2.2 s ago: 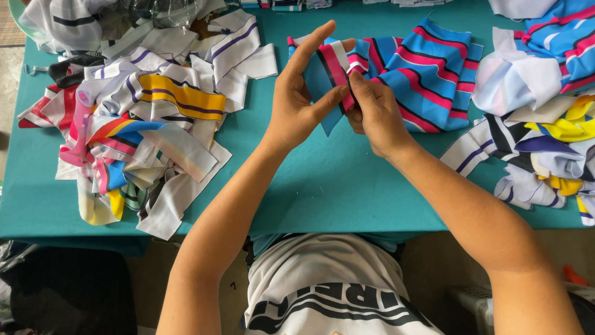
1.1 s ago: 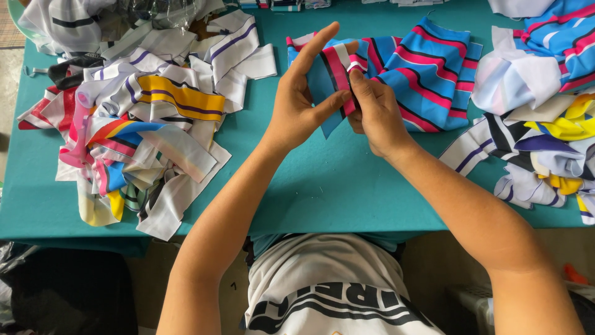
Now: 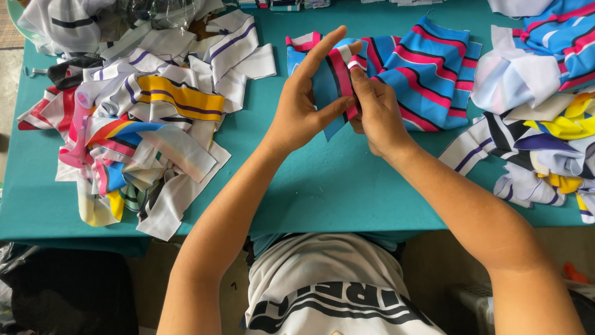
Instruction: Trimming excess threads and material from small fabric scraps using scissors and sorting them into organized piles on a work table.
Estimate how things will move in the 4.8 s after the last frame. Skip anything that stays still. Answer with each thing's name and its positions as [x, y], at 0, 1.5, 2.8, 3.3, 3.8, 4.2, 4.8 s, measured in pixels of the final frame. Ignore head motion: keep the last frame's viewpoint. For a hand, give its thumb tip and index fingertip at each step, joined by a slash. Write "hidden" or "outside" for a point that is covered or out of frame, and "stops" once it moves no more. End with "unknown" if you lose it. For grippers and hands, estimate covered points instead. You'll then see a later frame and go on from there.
blue fabric strip with pink and black stripe and white edge: [336, 79] [339, 85] [342, 88] [342, 88] [343, 89] [332, 83] [340, 79]
left hand: [356, 96]/[342, 33] [356, 106]/[350, 37] [360, 110]/[354, 40] [360, 111]/[353, 40] [361, 112]/[353, 39] [354, 101]/[339, 29] [349, 96]/[334, 33]
right hand: [354, 70]/[365, 106] [356, 71]/[360, 104] [358, 69]/[340, 92] [359, 69]/[346, 98] [357, 69]/[361, 107] [382, 55]/[366, 91] [385, 49]/[382, 58]

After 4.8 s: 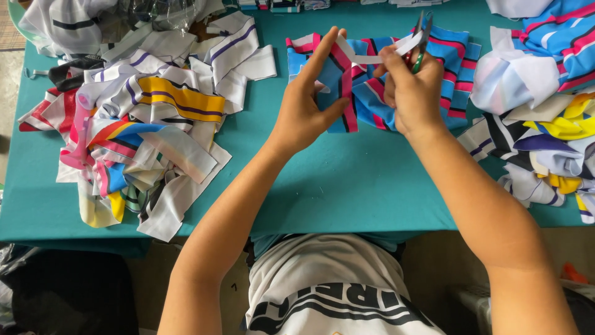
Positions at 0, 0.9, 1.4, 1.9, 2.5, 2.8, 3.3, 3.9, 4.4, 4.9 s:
blue fabric strip with pink and black stripe and white edge: [340, 79] [343, 85] [344, 81] [343, 83] [343, 79] [341, 78] [341, 87] [340, 91] [339, 96] [338, 98]
thread snips with red and green handles: [419, 45] [373, 71] [377, 74] [390, 85] [378, 74] [385, 66] [382, 67] [383, 66] [392, 60] [391, 61]
left hand: [350, 97]/[335, 33] [336, 88]/[346, 42] [322, 62]/[307, 96] [295, 56]/[280, 44] [347, 90]/[329, 117] [339, 78]/[323, 103] [339, 79]/[345, 53] [340, 83]/[350, 69] [338, 80]/[346, 68] [339, 78]/[343, 66]
right hand: [385, 50]/[382, 58] [346, 85]/[364, 99] [346, 98]/[357, 105] [364, 116]/[366, 115] [352, 97]/[356, 99] [351, 76]/[353, 72] [352, 82]/[350, 79] [352, 79]/[352, 79] [360, 72]/[358, 74] [360, 72]/[359, 72]

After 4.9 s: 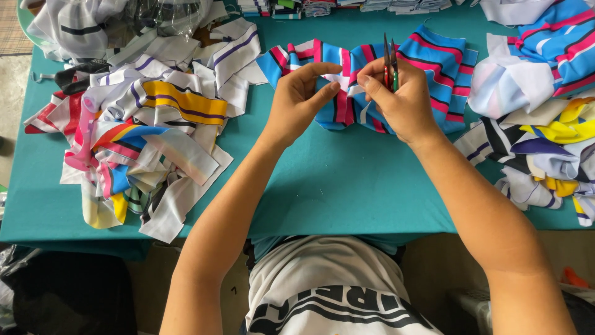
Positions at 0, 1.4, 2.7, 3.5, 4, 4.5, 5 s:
blue fabric strip with pink and black stripe and white edge: [338, 102] [320, 76] [336, 84] [337, 84] [343, 89] stops
thread snips with red and green handles: [390, 67] [346, 92] hidden hidden hidden hidden hidden
left hand: [339, 83]/[344, 72] [333, 81]/[328, 43] [355, 98]/[340, 44] [356, 98]/[340, 45] [360, 104]/[346, 49] stops
right hand: [360, 77]/[359, 77] [354, 81]/[345, 114] [360, 80]/[349, 101] [359, 79]/[355, 104] [359, 78]/[360, 106] [363, 78]/[362, 106] [363, 77]/[367, 108]

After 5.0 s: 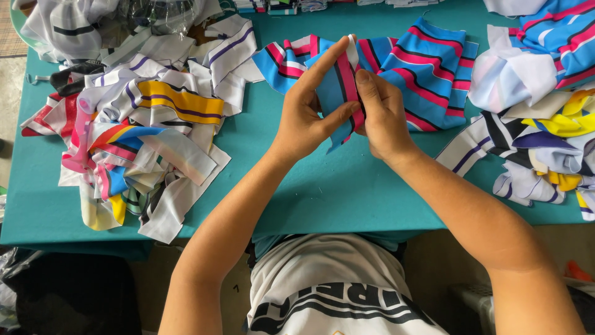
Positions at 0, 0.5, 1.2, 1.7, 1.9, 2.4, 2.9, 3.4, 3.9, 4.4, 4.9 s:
blue fabric strip with pink and black stripe and white edge: [340, 87] [342, 87] [345, 91] [346, 91] [345, 92] [348, 93] [350, 94] [351, 95] [350, 94] [335, 86] [346, 83]
left hand: [359, 102]/[343, 43] [360, 105]/[344, 45] [364, 111]/[351, 47] [367, 114]/[353, 47] [366, 114]/[351, 47] [367, 115]/[355, 47] [368, 120]/[357, 48] [366, 123]/[356, 47] [364, 120]/[353, 45] [352, 97]/[343, 44] [349, 87]/[347, 78]
right hand: [360, 72]/[365, 103] [363, 72]/[367, 103] [366, 69]/[363, 98] [369, 67]/[362, 97] [366, 68]/[357, 95] [370, 67]/[353, 88] [372, 67]/[352, 84] [374, 65]/[355, 85] [371, 63]/[367, 95] [384, 48]/[363, 65] [362, 65]/[362, 67]

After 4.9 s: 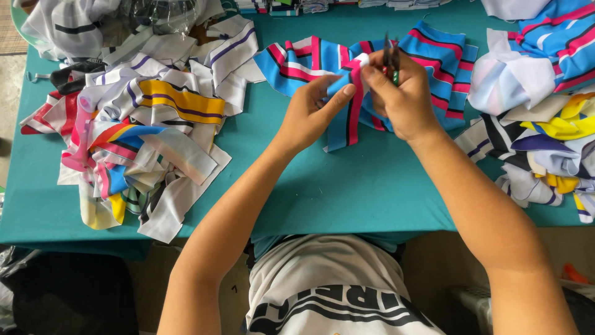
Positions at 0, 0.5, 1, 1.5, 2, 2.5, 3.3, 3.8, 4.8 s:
blue fabric strip with pink and black stripe and white edge: [348, 86] [339, 87] [343, 83] [336, 77] [337, 80] [340, 82] [342, 93] [334, 86] [341, 84]
thread snips with red and green handles: [391, 63] [378, 75] [383, 70] [372, 74] [376, 73] [382, 68] [373, 73] [366, 69] [373, 76]
left hand: [351, 90]/[348, 80] [346, 93]/[330, 86] [347, 85]/[340, 64] [339, 85]/[328, 105] [349, 88]/[321, 114] [343, 80]/[332, 108] [352, 98]/[354, 75] [349, 94]/[340, 63] [341, 90]/[328, 51]
right hand: [365, 68]/[364, 70] [351, 82]/[353, 76] [359, 83]/[357, 72] [346, 88]/[355, 84] [354, 89]/[340, 58] [360, 86]/[344, 54] [354, 90]/[340, 69] [352, 77]/[354, 87] [348, 84]/[354, 84]

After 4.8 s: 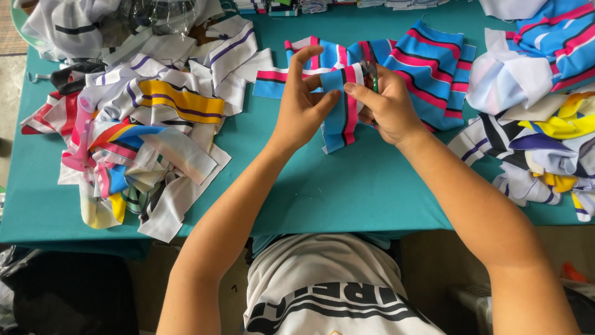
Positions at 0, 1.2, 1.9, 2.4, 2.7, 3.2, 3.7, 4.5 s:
blue fabric strip with pink and black stripe and white edge: [338, 84] [330, 92] [322, 73] [327, 77] [326, 76] [328, 77] stops
thread snips with red and green handles: [370, 76] [379, 63] [347, 93] [352, 94] hidden hidden hidden [353, 86]
left hand: [339, 89]/[326, 52] [317, 70]/[327, 56] [337, 86]/[325, 40] [344, 91]/[329, 41] [343, 90]/[325, 40] [344, 93]/[328, 42] stops
right hand: [345, 84]/[352, 83] [358, 75]/[352, 61] [354, 76]/[343, 117] [355, 76]/[355, 111] [354, 78]/[354, 112] [354, 76]/[353, 110] [356, 76]/[354, 110] [359, 76]/[355, 111]

